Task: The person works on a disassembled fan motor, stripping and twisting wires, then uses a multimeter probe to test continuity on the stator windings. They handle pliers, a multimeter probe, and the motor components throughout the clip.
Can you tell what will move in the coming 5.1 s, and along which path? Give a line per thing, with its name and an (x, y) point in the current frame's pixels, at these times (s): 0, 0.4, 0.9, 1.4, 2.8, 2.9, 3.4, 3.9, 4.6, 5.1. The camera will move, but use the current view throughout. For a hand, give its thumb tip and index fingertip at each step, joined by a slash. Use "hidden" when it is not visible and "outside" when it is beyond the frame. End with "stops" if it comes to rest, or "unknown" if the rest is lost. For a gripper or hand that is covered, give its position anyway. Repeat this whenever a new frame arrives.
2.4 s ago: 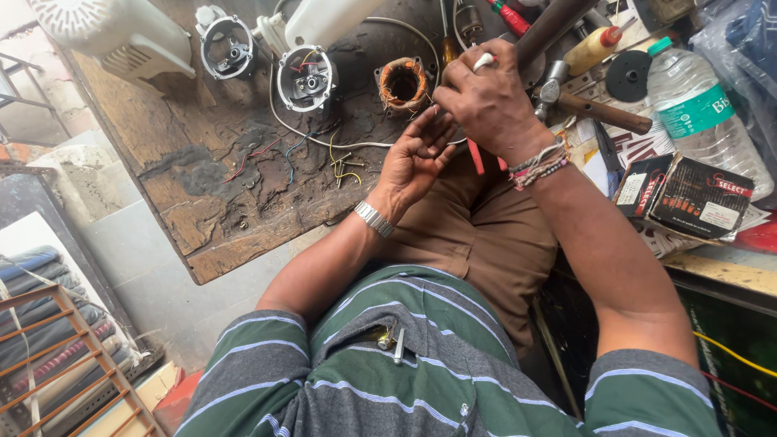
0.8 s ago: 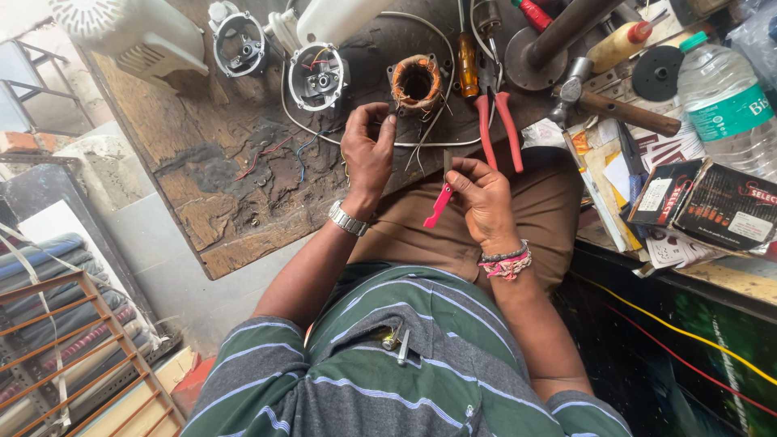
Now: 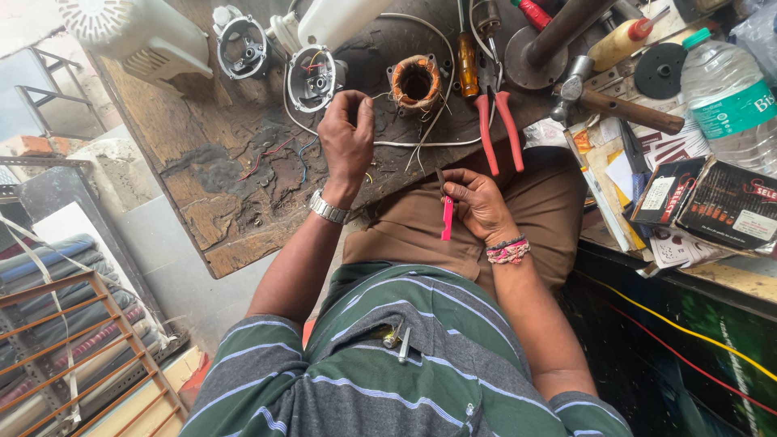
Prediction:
pink-handled utility knife: (447, 210) (447, 210) hidden hidden (446, 191) hidden hidden hidden hidden hidden
left hand: (369, 99)/(367, 103) (390, 130)/(382, 108) (384, 143)/(394, 125) (391, 137)/(395, 135) (379, 147)/(383, 146) (367, 141)/(382, 139) (354, 136)/(398, 138) (358, 147)/(401, 153) (361, 140)/(409, 142) (360, 146)/(404, 150)
right hand: (451, 185)/(445, 175) (452, 184)/(446, 174) (425, 150)/(423, 138) (418, 146)/(419, 138) (428, 147)/(427, 142) (424, 146)/(425, 134) (416, 145)/(410, 134) (421, 158)/(411, 149) (426, 146)/(421, 139) (431, 153)/(428, 144)

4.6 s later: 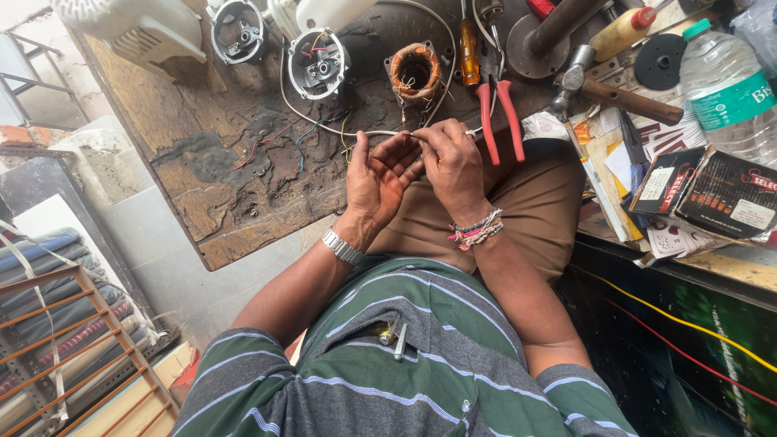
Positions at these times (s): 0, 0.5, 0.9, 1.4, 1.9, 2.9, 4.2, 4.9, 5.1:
pink-handled utility knife: hidden hidden (424, 174) (422, 170) (431, 183) (470, 173) (454, 146) (443, 147) (457, 143)
left hand: (357, 134)/(406, 136) (356, 141)/(401, 144) (357, 138)/(405, 131) (350, 142)/(404, 138) (367, 151)/(404, 153) (428, 119)/(425, 117) (425, 116)/(424, 112) (421, 115)/(420, 111) (418, 113)/(417, 110)
right hand: (424, 141)/(419, 133) (429, 148)/(426, 139) (417, 142)/(420, 136) (417, 148)/(416, 141) (428, 159)/(429, 153) (454, 143)/(451, 127) (449, 118)/(445, 107) (435, 121)/(430, 111) (452, 116)/(449, 103)

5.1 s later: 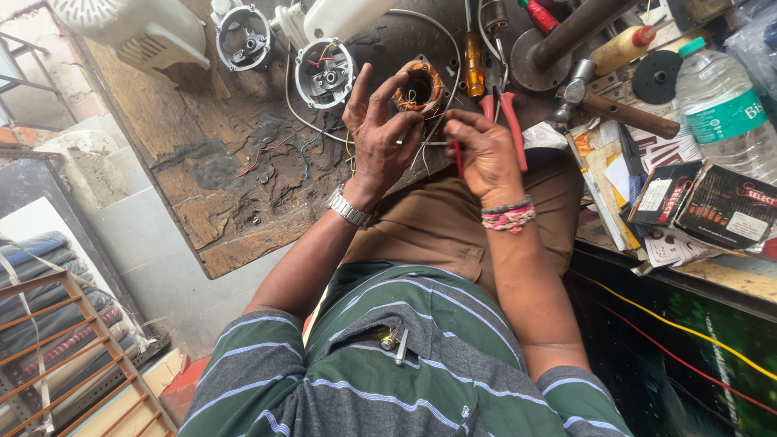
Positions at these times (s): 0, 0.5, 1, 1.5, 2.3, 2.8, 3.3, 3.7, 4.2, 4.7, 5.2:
pink-handled utility knife: (458, 152) (440, 157) (480, 151) hidden hidden hidden (415, 193) (433, 194) (467, 155) (499, 117) (505, 76)
left hand: (420, 123)/(419, 120) (420, 126)/(419, 120) (414, 127)/(415, 125) (408, 137)/(410, 133) (408, 134)/(411, 133) (408, 132)/(405, 128) (414, 135)/(412, 130) (411, 134)/(410, 131) (411, 135)/(411, 131) (405, 140)/(407, 128) (392, 122)/(393, 108)
right hand: (454, 125)/(450, 113) (432, 131)/(429, 117) (479, 121)/(469, 114) (415, 143)/(431, 117) (415, 156)/(450, 140) (412, 144)/(445, 132) (426, 122)/(417, 150) (448, 121)/(441, 153) (427, 123)/(426, 154) (478, 101)/(487, 93) (425, 123)/(427, 122)

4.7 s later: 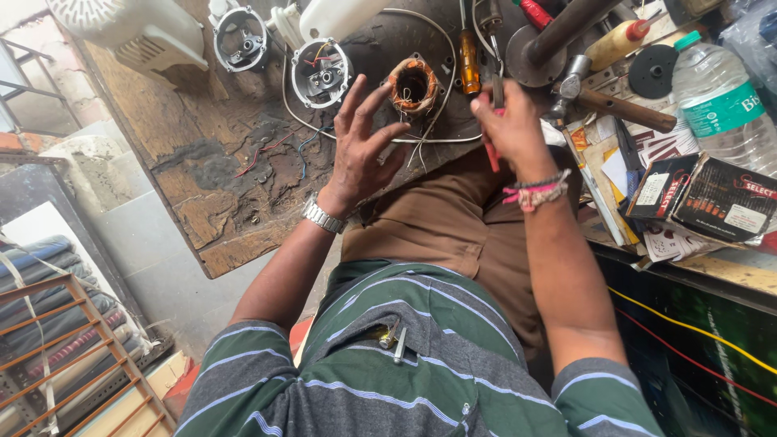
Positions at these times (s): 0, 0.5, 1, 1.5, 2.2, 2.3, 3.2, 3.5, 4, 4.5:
pink-handled utility knife: (495, 119) (503, 80) stops
black test probe with tan tip: hidden hidden hidden hidden hidden hidden hidden (573, 266) (522, 143) (526, 221)
black test probe with tan tip: hidden hidden hidden hidden hidden hidden hidden (610, 261) (547, 95) (619, 188)
left hand: (401, 143)/(404, 130) (388, 125)/(389, 111) (378, 134)/(379, 121) (382, 143)/(385, 130) (463, 236)/(466, 226) (474, 240)/(484, 230) (544, 308)/(541, 311) (594, 231)/(612, 269) (530, 182)/(549, 147) (524, 254)/(546, 234)
right hand: (474, 103)/(483, 96) (422, 125)/(424, 124) (444, 122)/(446, 125) (439, 102)/(443, 101) (557, 306)/(574, 299) (571, 323)/(580, 325) (648, 338)/(639, 320) (564, 399)/(550, 388) (546, 348)/(532, 338) (600, 252)/(570, 210)

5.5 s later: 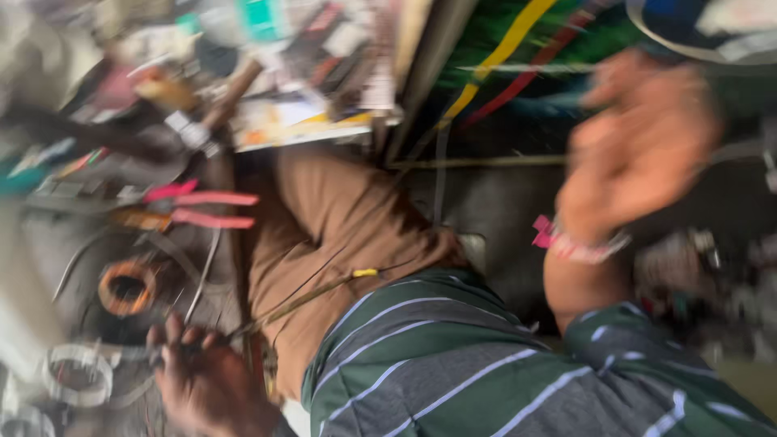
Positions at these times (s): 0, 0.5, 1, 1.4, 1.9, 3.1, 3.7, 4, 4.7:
black test probe with tan tip: (164, 352) (136, 357) (351, 112) (438, 119) stops
black test probe with tan tip: (136, 354) (127, 346) (278, 250) (388, 180) (515, 99) (491, 109) stops
left hand: (155, 345)/(151, 320) (124, 355)/(135, 336) (384, 140)/(395, 129) (451, 142)/(462, 129) (432, 139)/(449, 140) stops

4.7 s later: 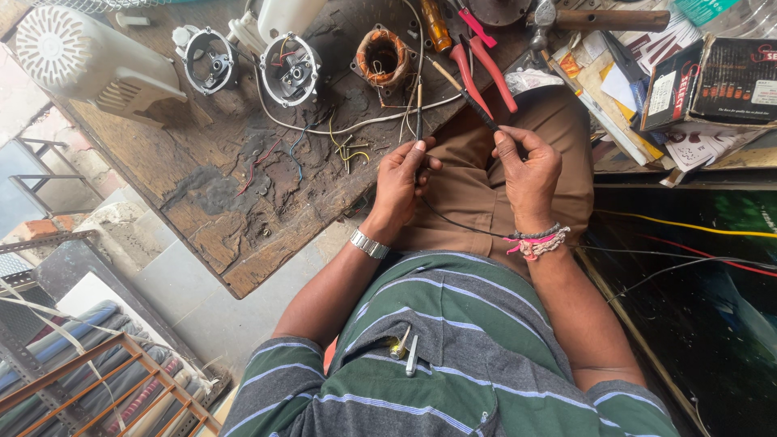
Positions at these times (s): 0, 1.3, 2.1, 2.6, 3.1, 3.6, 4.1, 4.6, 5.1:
black test probe with tan tip: (474, 103) (450, 145) stops
right hand: (497, 134)/(499, 128) (481, 169)/(488, 164) stops

